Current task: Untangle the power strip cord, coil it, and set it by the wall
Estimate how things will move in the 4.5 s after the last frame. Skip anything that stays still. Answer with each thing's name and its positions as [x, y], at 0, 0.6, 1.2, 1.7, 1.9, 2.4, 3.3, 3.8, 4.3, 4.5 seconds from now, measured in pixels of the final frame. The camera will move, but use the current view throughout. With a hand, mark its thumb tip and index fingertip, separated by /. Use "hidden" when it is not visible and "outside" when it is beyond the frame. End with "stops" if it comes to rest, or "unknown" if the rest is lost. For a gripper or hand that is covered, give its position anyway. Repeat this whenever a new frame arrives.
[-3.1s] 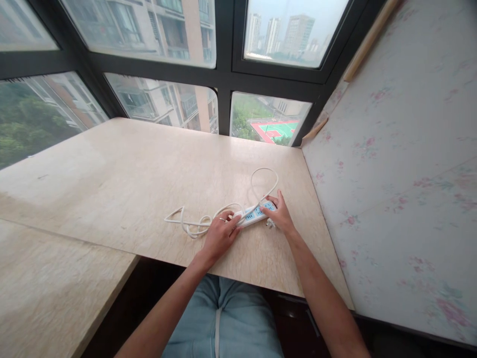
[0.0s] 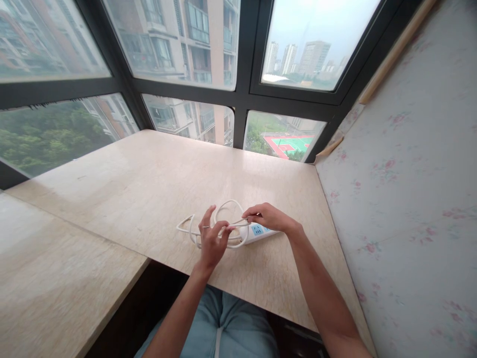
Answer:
white power strip with cord: [260, 231] [259, 231] [261, 230] [264, 229] [264, 228] [264, 229] [265, 232] [266, 229] stops
left hand: [231, 227]/[229, 227] [233, 229]/[233, 233] [224, 213]/[227, 217] [224, 215]/[227, 218] [223, 215]/[227, 216] [223, 214]/[226, 216] [227, 208]/[225, 213] [225, 204]/[225, 211] [219, 207]/[220, 212] [217, 207]/[217, 213]
right hand: [249, 219]/[241, 220] [247, 213]/[241, 219] [247, 200]/[245, 192] [233, 213]/[243, 225] [231, 208]/[232, 215] [234, 209]/[235, 215] [252, 229]/[258, 231] [252, 232]/[258, 236] [267, 194]/[273, 202] [280, 183]/[282, 192]

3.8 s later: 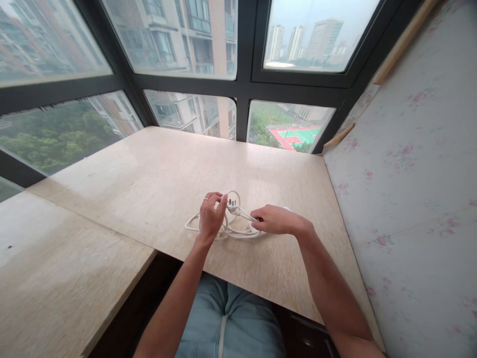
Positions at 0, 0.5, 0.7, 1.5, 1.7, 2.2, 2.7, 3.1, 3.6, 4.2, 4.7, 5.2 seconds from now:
white power strip with cord: [269, 222] [271, 221] [272, 220] [266, 220] [254, 222] [236, 226] [237, 227] [239, 227] [239, 227] [250, 235] [255, 231] [254, 231]
left hand: [227, 197]/[227, 204] [221, 200]/[222, 204] [218, 200]/[219, 206] [228, 226]/[229, 228] [214, 222]/[217, 224] [189, 216]/[194, 213] [179, 206]/[167, 201] [189, 192]/[187, 182] [216, 201]/[217, 189] [227, 223]/[230, 190] [204, 195]/[193, 172] [191, 194]/[182, 182]
right hand: [255, 225]/[260, 228] [269, 185]/[276, 194] [283, 174]/[285, 183] [323, 167]/[321, 176] [322, 172]/[321, 181] [317, 177]/[321, 188] [283, 186]/[287, 192] [262, 194]/[267, 196] [280, 211]/[288, 220] [227, 224]/[222, 204] [231, 213]/[227, 212] [240, 202]/[239, 202]

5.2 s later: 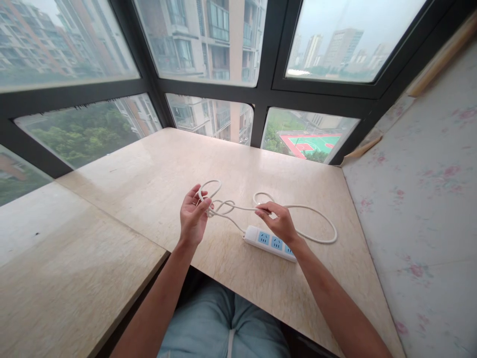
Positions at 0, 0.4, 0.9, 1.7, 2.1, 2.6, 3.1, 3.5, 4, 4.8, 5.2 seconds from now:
white power strip with cord: [271, 244] [272, 244] [279, 248] [229, 241] [194, 230] [177, 214] [179, 209] [181, 200] [182, 206] stops
left hand: [210, 200]/[200, 186] [212, 201]/[204, 195] [238, 210]/[234, 211] [208, 191]/[210, 194] [194, 183]/[196, 186] [199, 179]/[198, 183] [207, 181]/[206, 182] [236, 187]/[241, 178] [259, 200]/[261, 199] [254, 211]/[254, 207] [250, 209]/[250, 205]
right hand: [257, 211]/[256, 211] [268, 204]/[268, 204] [274, 201]/[274, 201] [321, 189]/[324, 194] [328, 191]/[329, 196] [322, 195]/[320, 197] [295, 222]/[296, 225] [285, 211]/[286, 218] [270, 211]/[268, 205] [268, 211]/[262, 207] [270, 206]/[267, 202]

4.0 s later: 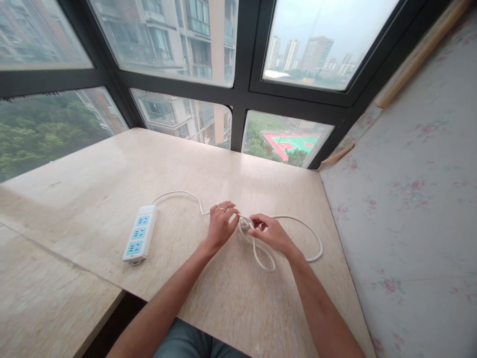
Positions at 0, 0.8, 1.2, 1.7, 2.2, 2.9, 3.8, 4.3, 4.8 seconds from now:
white power strip with cord: [140, 234] [139, 237] [137, 237] [138, 236] [143, 228] [192, 217] [188, 221] [184, 227] [188, 231]
left hand: [238, 215]/[240, 214] [230, 233]/[230, 229] [225, 231]/[226, 227] [191, 241]/[188, 234] [153, 229]/[146, 217] [190, 223]/[198, 210] [228, 256]/[228, 255] [219, 287]/[219, 279] [222, 296]/[198, 308]
right hand: [249, 230]/[247, 223] [244, 235]/[239, 228] [248, 228]/[245, 221] [263, 227]/[253, 222] [263, 225]/[259, 237] [251, 232]/[253, 241] [248, 245]/[249, 244] [263, 236]/[254, 244] [295, 201]/[292, 227]

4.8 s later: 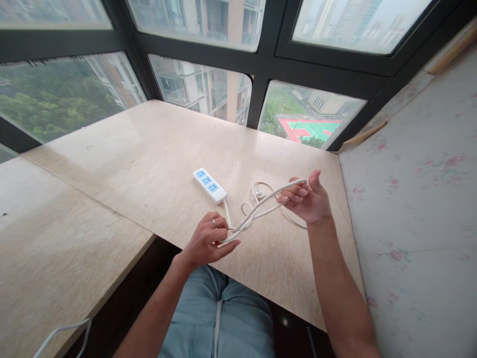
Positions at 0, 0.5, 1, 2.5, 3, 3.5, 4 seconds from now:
white power strip with cord: [210, 186] [210, 187] [208, 187] [221, 186] [240, 195] [245, 201] [306, 201]
left hand: [237, 242]/[217, 247] [238, 226]/[231, 236] [241, 225]/[234, 236] [225, 196]/[225, 201] [232, 190]/[228, 197] [239, 176]/[233, 188] [197, 186]/[199, 190]
right hand: [314, 166]/[307, 191] [340, 186]/[326, 208] [312, 194]/[307, 197] [272, 201]/[272, 204] [303, 188]/[299, 194] [303, 192]/[298, 193] [415, 162]/[399, 177]

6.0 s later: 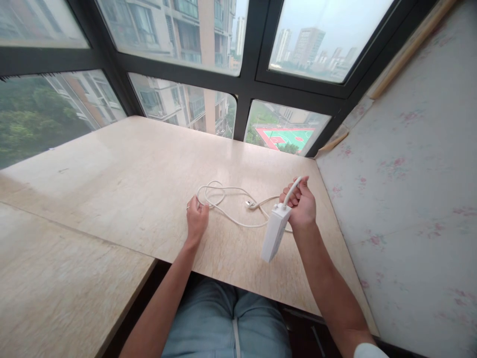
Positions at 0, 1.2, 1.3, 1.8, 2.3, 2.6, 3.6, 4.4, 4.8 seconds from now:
white power strip with cord: [276, 233] [170, 217] [163, 214] [161, 219] [158, 218] [164, 212] [174, 199] [191, 190] [188, 191]
right hand: [306, 171]/[300, 187] [239, 201]/[241, 190] [245, 212]/[244, 197] [266, 209]/[264, 207] [283, 203]/[277, 198] [287, 199]/[282, 192] [287, 202]/[280, 198] [294, 200]/[284, 199] [300, 208]/[289, 208]

